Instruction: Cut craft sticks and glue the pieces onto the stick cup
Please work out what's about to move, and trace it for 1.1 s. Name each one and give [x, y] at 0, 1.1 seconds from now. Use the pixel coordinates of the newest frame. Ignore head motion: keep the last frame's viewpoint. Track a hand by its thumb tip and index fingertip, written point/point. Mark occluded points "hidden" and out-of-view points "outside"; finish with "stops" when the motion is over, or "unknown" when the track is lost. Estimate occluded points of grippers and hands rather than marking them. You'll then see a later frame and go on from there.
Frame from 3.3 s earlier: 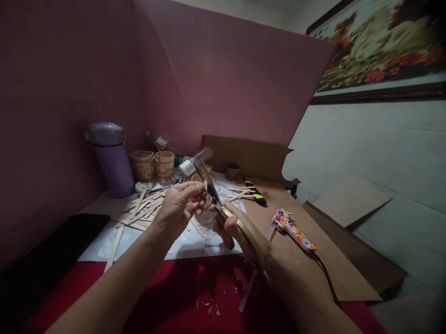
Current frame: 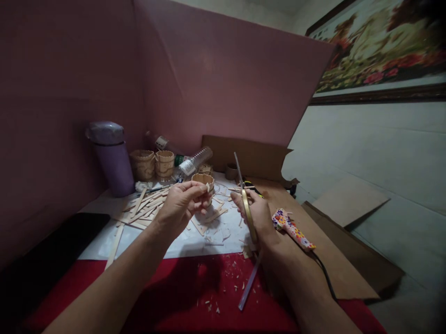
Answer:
small craft stick piece: [208, 186] [223, 203]
left hand: [210, 188]/[205, 192] [230, 205]/[220, 201]
right hand: [232, 197]/[235, 195] [224, 203]/[226, 207]

